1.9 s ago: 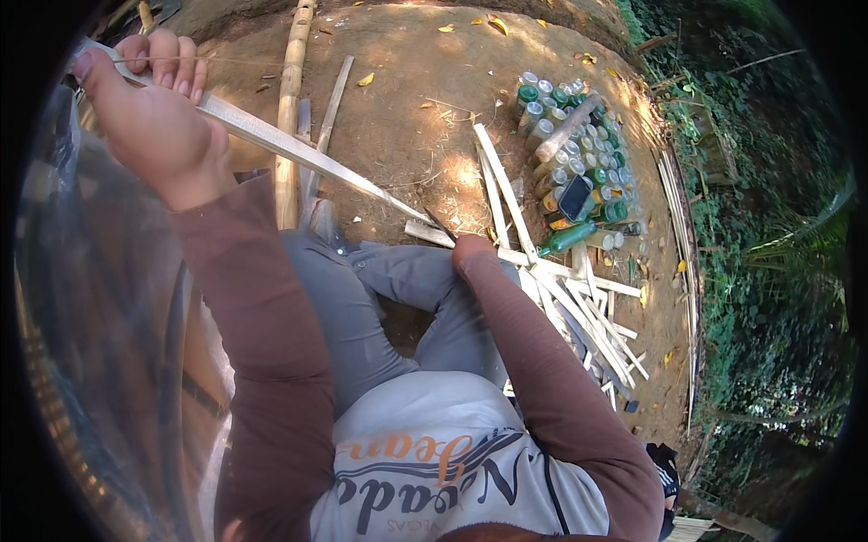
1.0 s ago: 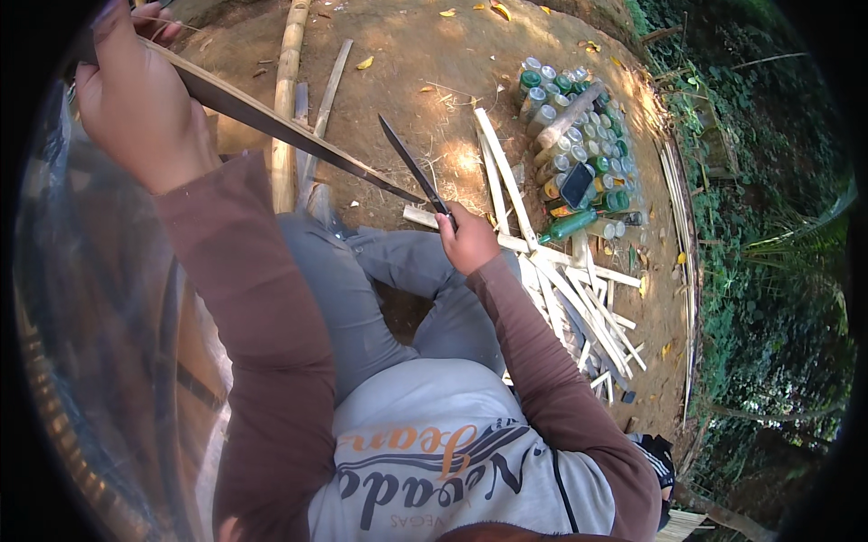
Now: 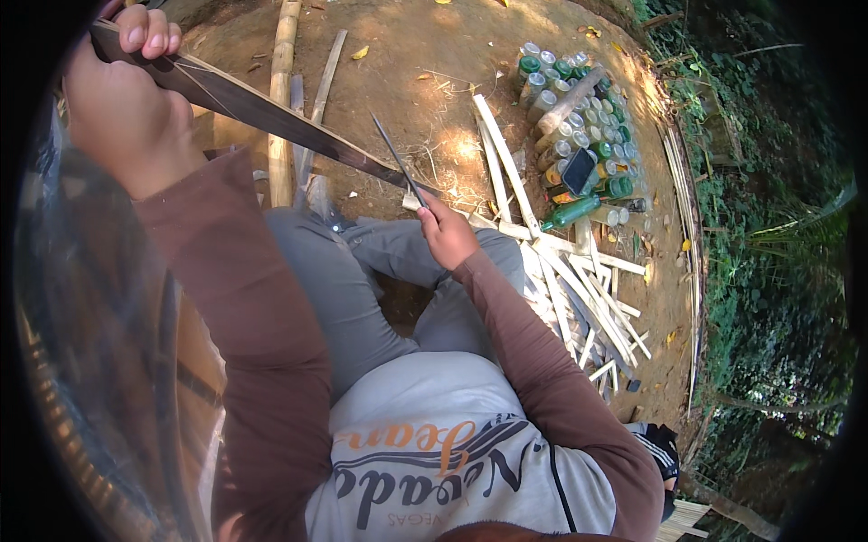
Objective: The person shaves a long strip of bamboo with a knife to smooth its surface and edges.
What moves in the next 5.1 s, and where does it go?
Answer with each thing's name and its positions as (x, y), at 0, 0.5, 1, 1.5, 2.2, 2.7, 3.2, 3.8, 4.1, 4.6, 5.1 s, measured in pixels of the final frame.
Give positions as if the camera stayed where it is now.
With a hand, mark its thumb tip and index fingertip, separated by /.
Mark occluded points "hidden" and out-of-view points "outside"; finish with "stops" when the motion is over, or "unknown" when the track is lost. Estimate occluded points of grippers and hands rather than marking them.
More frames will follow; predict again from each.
long dark knife: (401, 165) (426, 181) (406, 166) (406, 164) (398, 155) (435, 183) (435, 188) (445, 191) (384, 157) (405, 168) (414, 170)
right hand: (423, 211)/(421, 192) (436, 214)/(435, 207) (421, 205)/(417, 189) (427, 203)/(419, 213) (420, 206)/(417, 219) (445, 212)/(443, 220) (443, 218)/(443, 224) (449, 222)/(447, 234) (415, 199)/(412, 204) (434, 194)/(432, 208) (435, 199)/(434, 215)

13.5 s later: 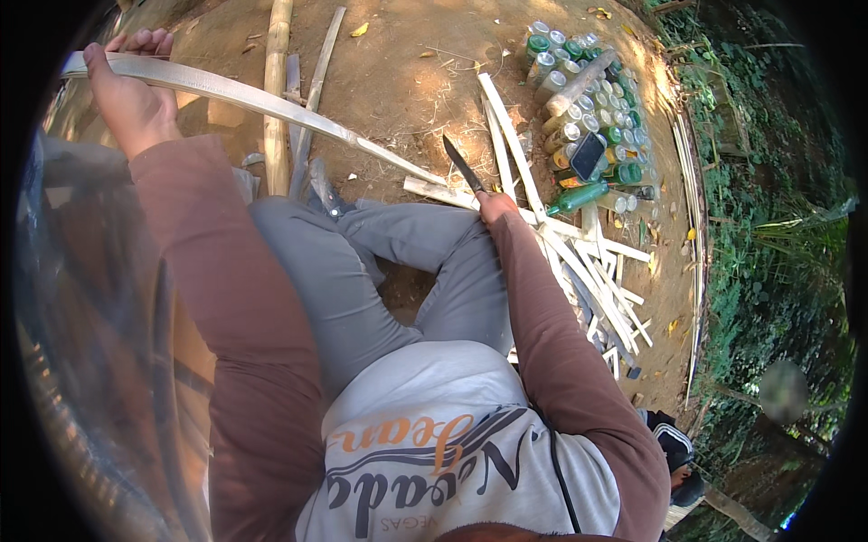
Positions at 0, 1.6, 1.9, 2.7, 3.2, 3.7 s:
long bamboo strip: (271, 106) (584, 319) (576, 249) (541, 327) (562, 303) (546, 290)
long dark knife: (465, 168) (608, 242) (609, 251) (623, 289) (614, 272) (608, 297)
right hand: (477, 193)/(482, 210) (565, 291)/(578, 281) (569, 314)/(579, 304) (598, 331)/(611, 331) (601, 313)/(613, 313) (593, 339)/(587, 349)

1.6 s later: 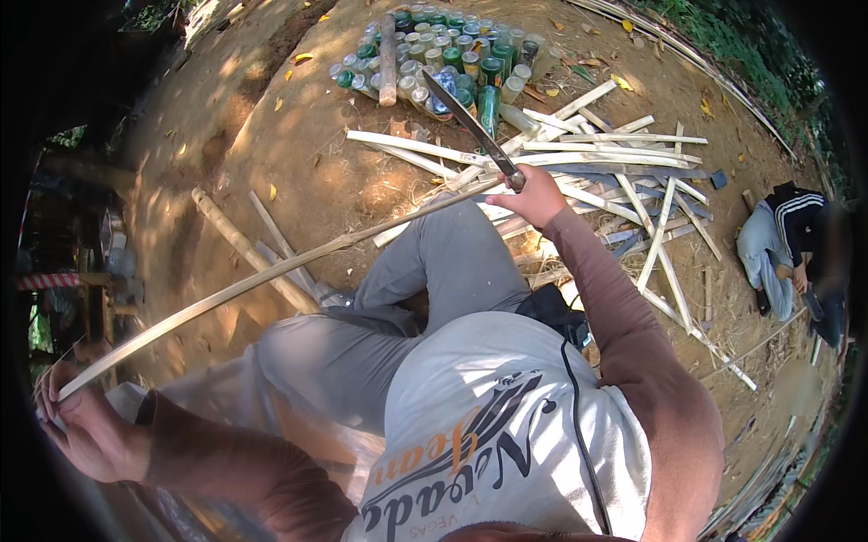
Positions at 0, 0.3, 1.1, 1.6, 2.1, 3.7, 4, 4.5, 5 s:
long bamboo strip: (292, 264) (239, 257) (452, 255) (462, 220) (453, 222) (451, 256) (448, 256) stops
long dark knife: (479, 133) (491, 136) (551, 141) (497, 147) (547, 161) (561, 176) (586, 161) (557, 186) (608, 163)
right hand: (489, 202)/(505, 181) (522, 211)/(528, 195) (580, 193)/(589, 181) (536, 184)/(547, 171) (572, 206)/(585, 217) (565, 219)/(565, 226) (581, 198)/(583, 208) (565, 225)/(568, 231) (588, 207)/(586, 219)

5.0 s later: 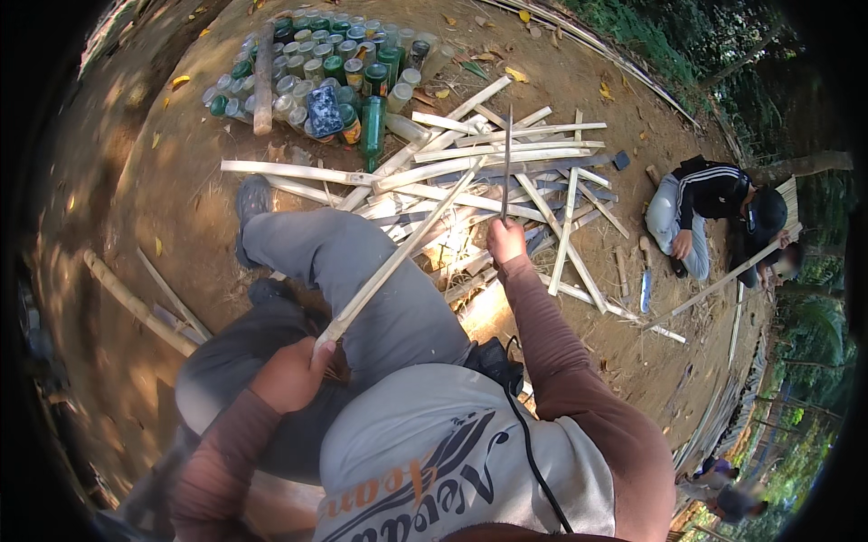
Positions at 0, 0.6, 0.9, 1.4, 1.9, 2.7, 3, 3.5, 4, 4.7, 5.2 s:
long dark knife: (507, 169) (467, 202) (470, 205) (478, 200) (433, 226) (490, 199) (471, 214) (439, 229) (472, 192) (536, 177) (447, 225)
left hand: (332, 349)/(315, 362) (326, 353)/(298, 355) (327, 351)/(300, 352) (312, 375)/(284, 342) (310, 364)/(284, 371) (313, 364)/(286, 370) (311, 365)/(283, 372) (309, 354)/(290, 374) (307, 349)/(291, 373) (323, 356)/(297, 367) (353, 338)/(327, 346)
right hand: (489, 220)/(489, 232) (494, 236)/(507, 241) (501, 237)/(513, 241) (497, 250)/(501, 251) (464, 265)/(475, 269) (505, 239)/(512, 245) (497, 250)/(505, 251) (467, 265)/(474, 269) (480, 236)/(487, 244) (533, 210)/(534, 220) (473, 263)/(480, 266)

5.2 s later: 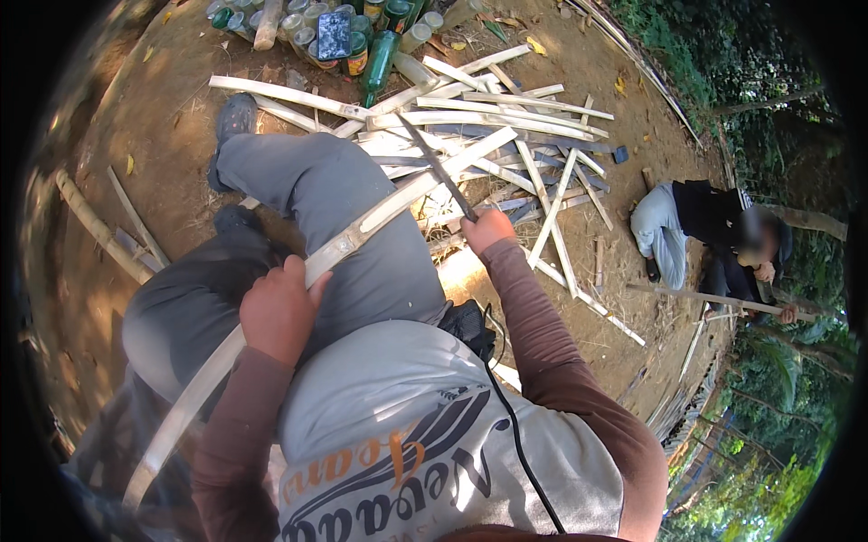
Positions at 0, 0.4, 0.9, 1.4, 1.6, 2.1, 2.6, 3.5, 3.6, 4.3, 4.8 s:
long dark knife: (442, 173) (457, 150) (509, 159) (519, 190) (489, 166) (526, 147) (461, 165) (539, 156) (529, 147) (482, 162) (452, 170)
right hand: (463, 219)/(468, 223) (469, 201)/(476, 207) (511, 197)/(515, 205) (497, 212)/(497, 225) (484, 209)/(483, 221) (523, 189)/(524, 200) (483, 206)/(489, 208) (525, 192)/(523, 200) (511, 194)/(506, 202) (486, 205)/(492, 213) (477, 213)/(487, 222)

